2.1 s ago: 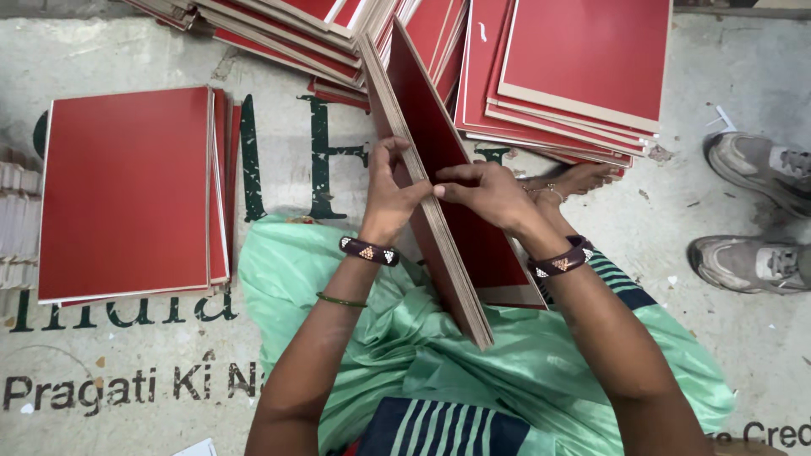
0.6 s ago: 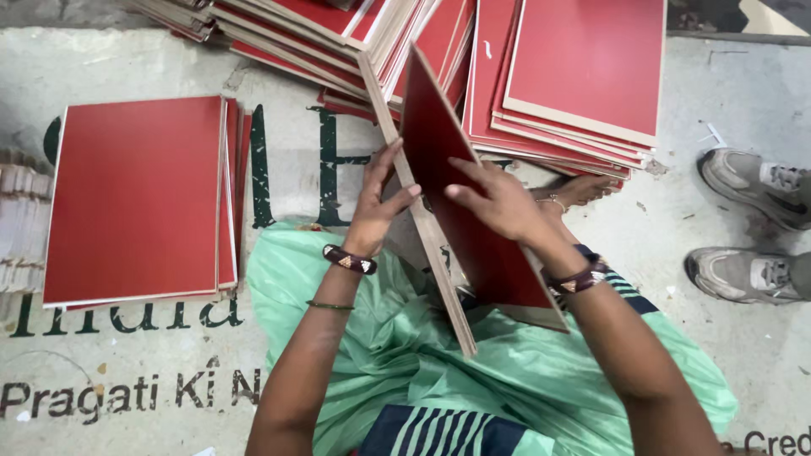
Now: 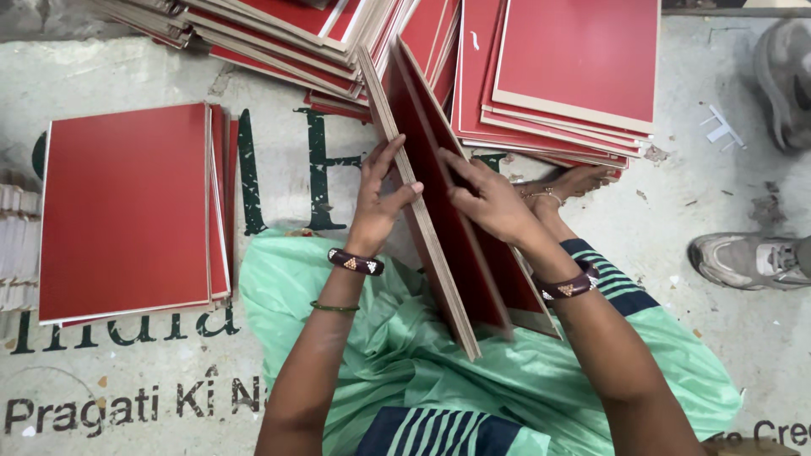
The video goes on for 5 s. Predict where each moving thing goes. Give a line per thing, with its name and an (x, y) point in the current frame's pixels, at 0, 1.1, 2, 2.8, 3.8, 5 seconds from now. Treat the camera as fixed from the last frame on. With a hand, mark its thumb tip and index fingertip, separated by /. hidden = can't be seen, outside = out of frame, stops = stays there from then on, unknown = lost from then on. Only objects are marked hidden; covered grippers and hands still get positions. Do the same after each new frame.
bundle of red cardboard sheets: (446, 209) (435, 234) (393, 238) (404, 242) (407, 240) (412, 223)
left hand: (419, 190)/(400, 138) (358, 251)/(332, 206) (406, 252)/(347, 210) (386, 276)/(334, 231) (416, 242)/(365, 197) (420, 233)/(378, 189)
right hand: (454, 195)/(448, 147) (516, 190)/(501, 149) (403, 246)/(380, 189) (434, 217)/(437, 190) (422, 236)/(406, 204) (428, 225)/(410, 186)

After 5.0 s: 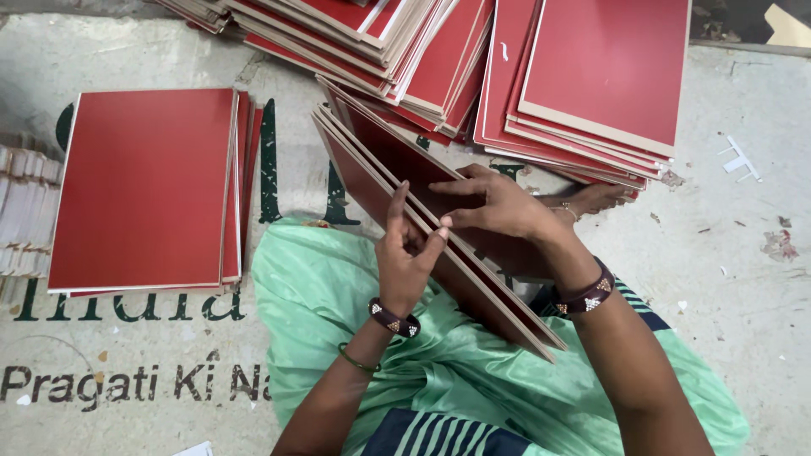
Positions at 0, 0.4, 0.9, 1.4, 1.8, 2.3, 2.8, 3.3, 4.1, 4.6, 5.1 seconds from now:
bundle of red cardboard sheets: (433, 222) (430, 225) (434, 227) (431, 225) (423, 236) (435, 207) (424, 230) (425, 232) (435, 232) (420, 236) (427, 222)
left hand: (442, 231)/(403, 184) (440, 238)/(423, 213) (436, 241)/(431, 209) (417, 252)/(412, 228) (395, 273)/(389, 254) (412, 259)/(404, 239) (431, 243)/(421, 221) (434, 242)/(423, 218) (441, 244)/(427, 225) (396, 313)/(375, 286) (398, 310)/(377, 286)
right hand: (449, 224)/(434, 185) (448, 228)/(429, 194) (455, 218)/(440, 200) (471, 198)/(461, 176) (471, 208)/(479, 169) (499, 168)/(478, 122) (452, 243)/(437, 195) (456, 241)/(433, 201) (466, 223)/(446, 200) (488, 191)/(486, 164) (491, 169)/(491, 132)

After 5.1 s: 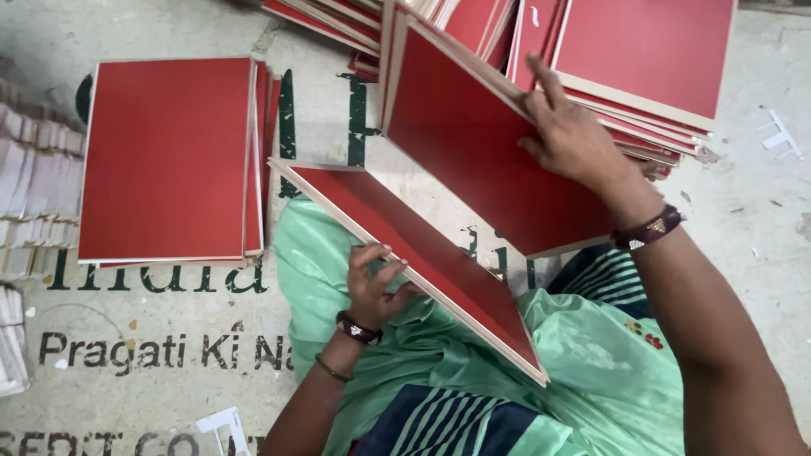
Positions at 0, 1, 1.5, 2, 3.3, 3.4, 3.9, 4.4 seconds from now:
bundle of red cardboard sheets: (456, 196) (463, 186) (446, 199) (465, 183) (468, 185) (468, 185) (467, 186) (450, 206)
left hand: (425, 284)/(405, 260) (468, 223)/(453, 194) (409, 290)/(393, 275) (474, 216)/(459, 187) (477, 207)/(467, 177) (475, 210)/(465, 180) (478, 211)/(468, 176) (441, 257)/(428, 229)
right hand: (524, 142)/(526, 103) (500, 178)/(478, 148) (517, 159)/(524, 129) (498, 169)/(482, 150) (501, 181)/(476, 152) (503, 179)/(479, 154) (500, 181)/(480, 163) (510, 175)/(469, 146)

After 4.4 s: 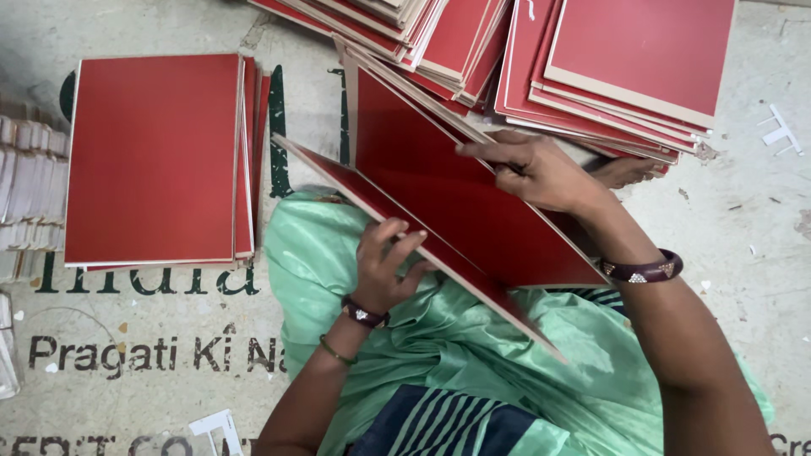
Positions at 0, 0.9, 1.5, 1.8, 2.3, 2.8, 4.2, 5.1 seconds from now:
bundle of red cardboard sheets: (444, 209) (446, 195) (454, 196) (445, 207) (437, 208) (452, 189) (449, 204) (471, 187)
left hand: (435, 261)/(422, 233) (443, 230)/(428, 210) (441, 217)/(436, 199) (420, 245)/(413, 232) (393, 278)/(381, 274) (439, 227)/(427, 211) (395, 284)/(397, 285) (361, 166)/(325, 127)
right hand: (505, 177)/(463, 148) (468, 211)/(461, 178) (483, 193)/(464, 175) (482, 195)/(480, 165) (499, 178)/(491, 142) (482, 184)/(466, 163) (495, 177)/(490, 131) (508, 200)/(500, 164)

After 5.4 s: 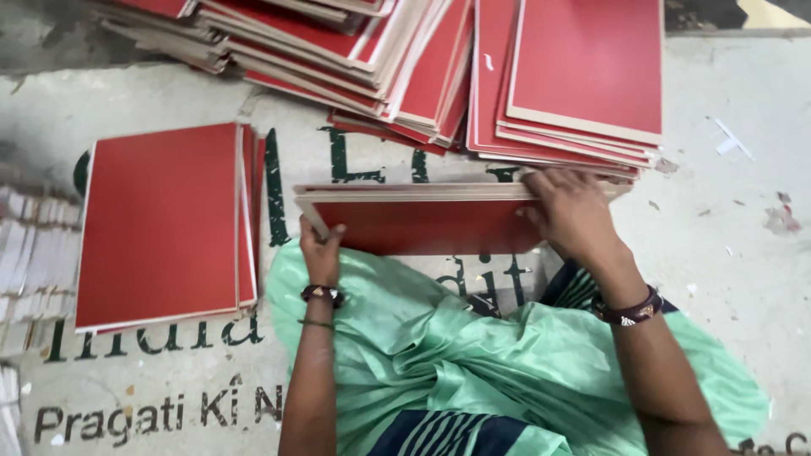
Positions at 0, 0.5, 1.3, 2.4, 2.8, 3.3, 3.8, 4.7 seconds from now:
bundle of red cardboard sheets: (450, 218) (439, 230) (450, 166) (145, 218) (153, 226) stops
bundle of red cardboard sheets: (585, 57) (585, 57) (585, 57) (585, 57) (585, 57) (585, 57) (574, 54) (558, 165)
left hand: (344, 222)/(322, 205) (341, 234)/(318, 211) (315, 292)/(302, 269) (145, 282)/(145, 272) (91, 332)/(85, 330) (377, 232)/(372, 219) (373, 226)/(369, 215) (471, 171)/(473, 160)
right hand: (521, 213)/(528, 181) (553, 236)/(586, 189) (634, 78)/(630, 88) (524, 253)/(518, 241) (496, 243)/(499, 239) (510, 144)/(519, 121) (479, 127)/(480, 106) (451, 244)/(446, 225)

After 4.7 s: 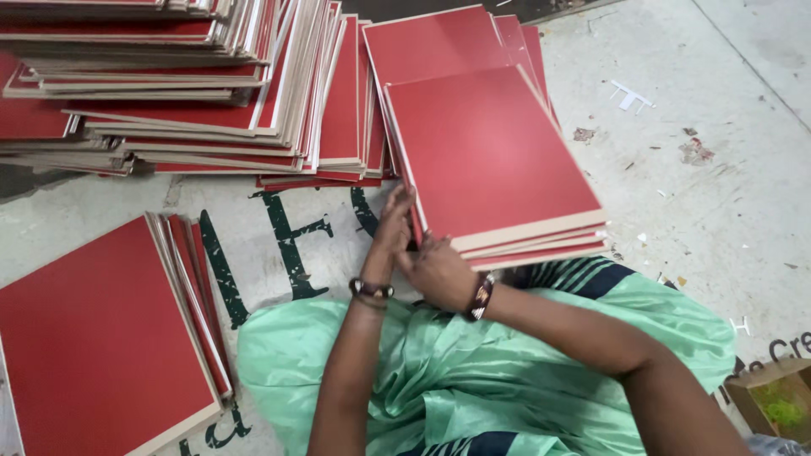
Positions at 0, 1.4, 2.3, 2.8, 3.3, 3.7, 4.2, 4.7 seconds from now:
bundle of red cardboard sheets: (492, 162) (365, 159) (328, 229) (355, 229) (386, 230) (398, 240) (388, 265) (386, 270)
left hand: (413, 192)/(413, 181) (395, 249)/(379, 234) (209, 258)/(177, 240) (229, 238)/(157, 232) (266, 247)/(239, 232) (267, 211)/(241, 183) (332, 218)/(254, 213) (341, 233)/(254, 219)
right hand: (416, 269)/(406, 251) (468, 178)/(484, 150) (456, 214)/(483, 150) (470, 216)/(470, 191) (492, 197)/(500, 176) (513, 268)/(528, 257) (526, 343)/(465, 278) (378, 259)/(354, 243)

